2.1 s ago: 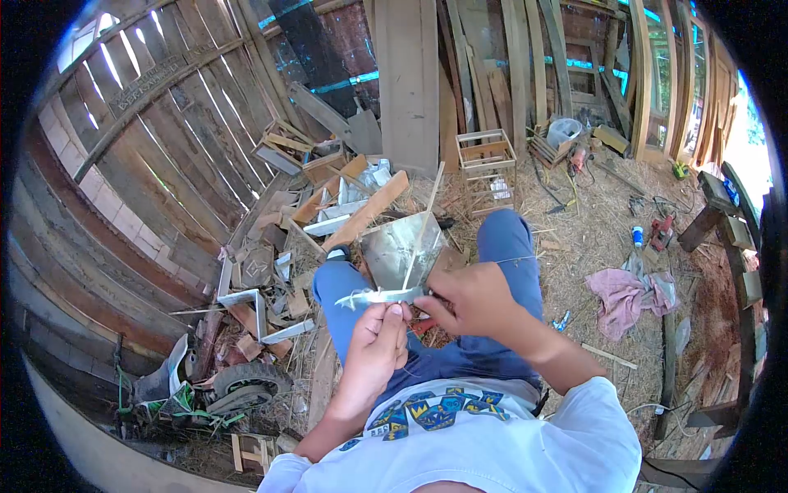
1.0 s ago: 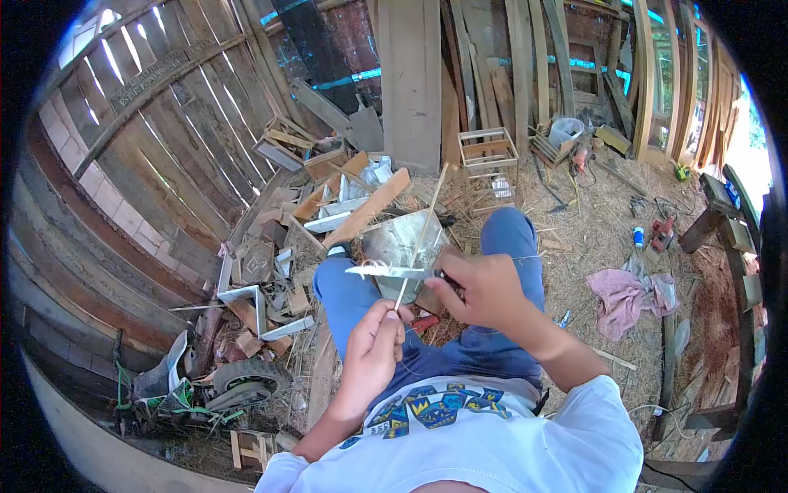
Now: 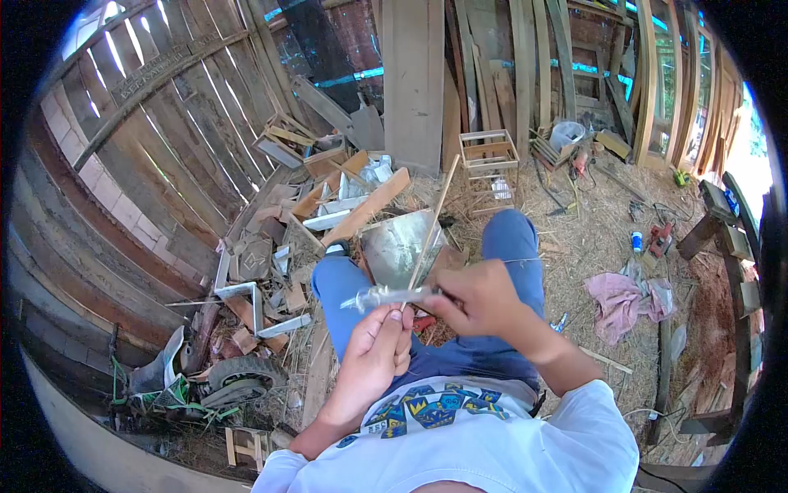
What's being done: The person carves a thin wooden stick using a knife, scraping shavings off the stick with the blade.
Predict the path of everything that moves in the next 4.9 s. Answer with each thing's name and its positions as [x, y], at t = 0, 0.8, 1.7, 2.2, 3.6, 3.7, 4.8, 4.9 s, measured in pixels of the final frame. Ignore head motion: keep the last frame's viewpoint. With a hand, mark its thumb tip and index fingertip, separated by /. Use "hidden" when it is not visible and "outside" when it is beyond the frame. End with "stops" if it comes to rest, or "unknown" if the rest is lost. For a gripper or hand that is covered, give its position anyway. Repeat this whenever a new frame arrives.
thin wooden stick: [431, 234] [429, 244] [427, 251] [416, 234] [422, 236] [425, 235] [419, 240] [415, 245]
knife with dark handle: [414, 295] [498, 212] [452, 221] [433, 255] [439, 234] [429, 250] [422, 261] [457, 203]
left hand: [399, 310]/[411, 326] [399, 324]/[409, 338] [398, 323]/[409, 338] [393, 310]/[404, 321] [396, 309]/[408, 323] [396, 308]/[406, 323] [388, 314]/[398, 323] [384, 312]/[394, 324]
right hand: [427, 303]/[453, 298] [495, 214]/[496, 231] [458, 236]/[470, 238] [447, 260]/[466, 265] [444, 255]/[472, 257] [443, 262]/[470, 262] [437, 276]/[460, 276] [463, 226]/[480, 234]

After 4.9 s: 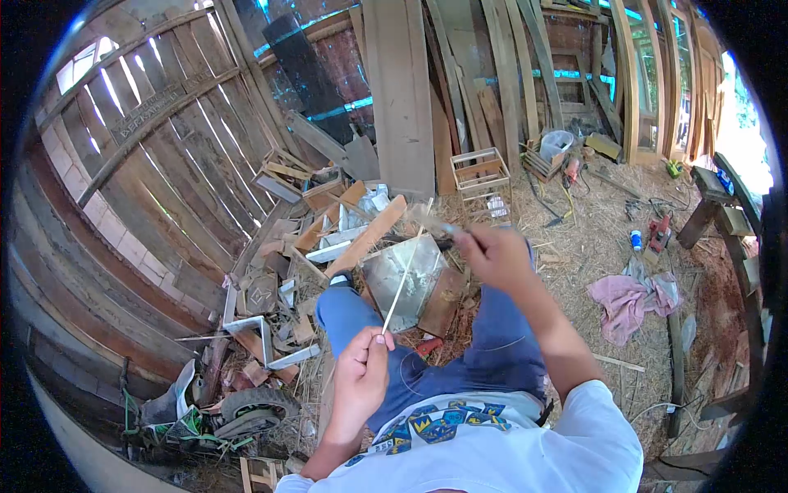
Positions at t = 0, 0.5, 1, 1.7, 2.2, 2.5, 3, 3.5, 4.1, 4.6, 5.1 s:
thin wooden stick: [406, 271] [404, 275] [413, 292] [413, 298] [403, 309] [398, 320] [390, 315] [392, 317] [393, 317] [395, 311] [398, 310]
knife with dark handle: [445, 228] [498, 211] [471, 233] [443, 247] [415, 291] [408, 308] [417, 276] [397, 315] [407, 287] [399, 314] [395, 318]
left hand: [382, 336]/[392, 346] [373, 333]/[381, 345] [364, 332]/[369, 340] [371, 317]/[372, 301] [395, 317]/[405, 326] [397, 324]/[412, 334] [388, 326]/[401, 338] stops
right hand: [451, 249]/[470, 255] [493, 217]/[491, 224] [461, 241]/[465, 254] [442, 275]/[444, 285] [431, 301]/[447, 298] [424, 317]/[452, 310] [433, 283]/[461, 281] [413, 319]/[441, 310] [428, 289]/[455, 286] [416, 318]/[439, 308] [414, 320]/[440, 312]

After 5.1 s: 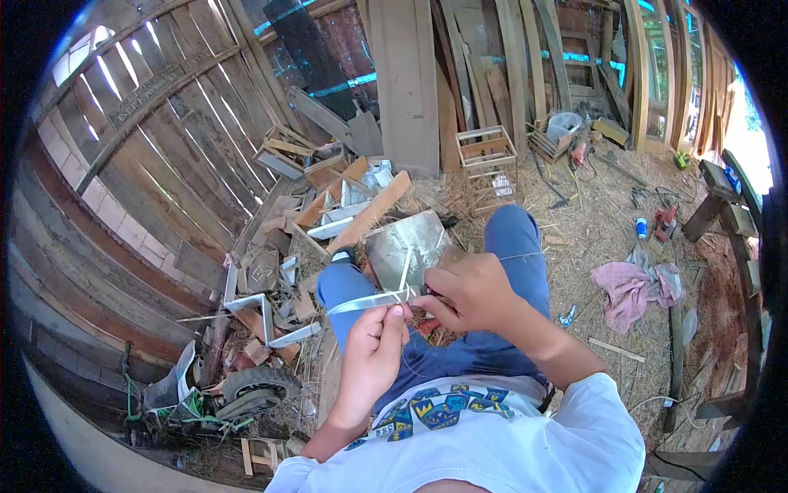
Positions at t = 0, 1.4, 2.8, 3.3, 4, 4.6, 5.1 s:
thin wooden stick: [401, 288] [397, 296] [393, 302] [407, 306] [407, 308] [400, 306] [394, 304]
knife with dark handle: [399, 297] [413, 265] [432, 221] [450, 210] [411, 295] [409, 295] [447, 213]
left hand: [396, 306]/[405, 316] [398, 312]/[408, 315] [392, 317]/[402, 323] [405, 321]/[415, 327] [407, 320]/[417, 324] [399, 319]/[410, 321] [398, 316]/[407, 317]
right hand: [418, 299]/[446, 291] [432, 270]/[456, 269] [444, 235]/[464, 239] [455, 228]/[472, 236] [421, 303]/[446, 291] [424, 286]/[443, 282] [454, 232]/[465, 241]

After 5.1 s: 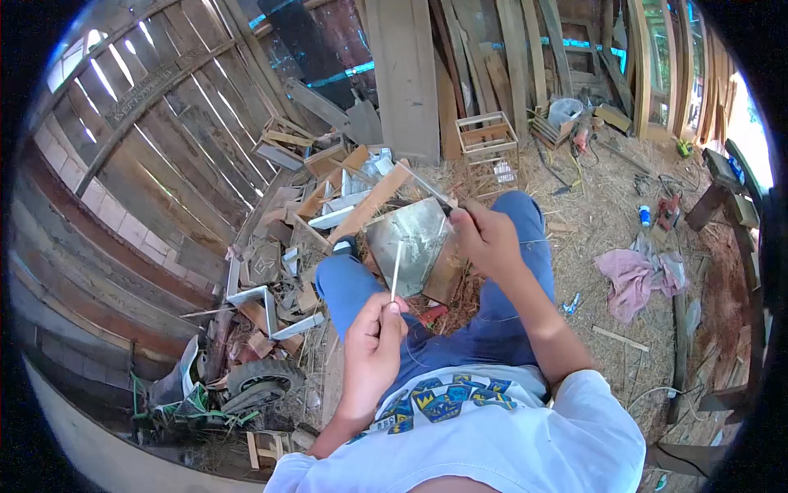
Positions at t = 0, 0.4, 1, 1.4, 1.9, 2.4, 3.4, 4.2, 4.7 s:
knife with dark handle: [446, 200] [410, 275] [409, 286] [415, 259] [440, 209] [406, 290] [408, 257] [400, 279] [408, 252]
left hand: [397, 306]/[406, 306] [398, 301]/[413, 307] [404, 304]/[417, 319] [395, 302]/[406, 318] [393, 304]/[406, 319] [398, 307]/[415, 316] [392, 305]/[405, 315] [386, 301]/[402, 320] [388, 305]/[403, 325]
right hand: [454, 219]/[465, 228] [429, 283]/[434, 271] [427, 284]/[452, 274] [431, 270]/[457, 263] [449, 227]/[473, 231] [425, 298]/[444, 282] [429, 274]/[451, 262] [419, 290]/[448, 277] [429, 262]/[456, 254]

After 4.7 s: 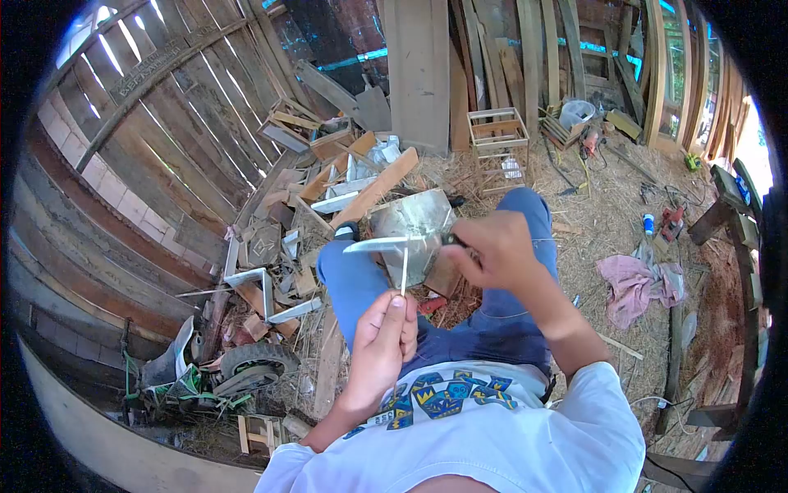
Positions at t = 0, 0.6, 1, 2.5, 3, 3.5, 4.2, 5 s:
knife with dark handle: [421, 242] [409, 280] [424, 236] [419, 261] [431, 228] [417, 251] [404, 270] [432, 206]
right hand: [442, 254]/[469, 246] [429, 284]/[457, 274] [440, 261]/[468, 253] [437, 276]/[464, 267] [448, 243]/[476, 240] [435, 266]/[462, 259] [425, 277]/[450, 265] [446, 221]/[470, 223]

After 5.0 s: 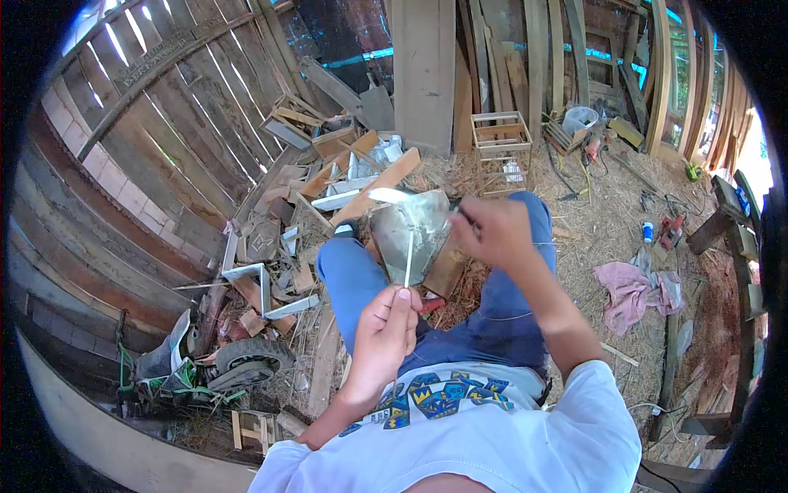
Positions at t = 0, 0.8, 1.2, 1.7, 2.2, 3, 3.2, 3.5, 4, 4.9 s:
knife with dark handle: [436, 206] [418, 254] [438, 212] [441, 205] [414, 259] [413, 269] [429, 228] [437, 218] [440, 212] [424, 245]
right hand: [450, 221]/[474, 224] [438, 262]/[462, 252] [453, 230]/[478, 229] [451, 224]/[480, 229] [434, 264]/[462, 258] [439, 266]/[467, 260] [448, 246]/[475, 244] [455, 231]/[481, 231] [447, 243]/[474, 241] [443, 258]/[464, 255]

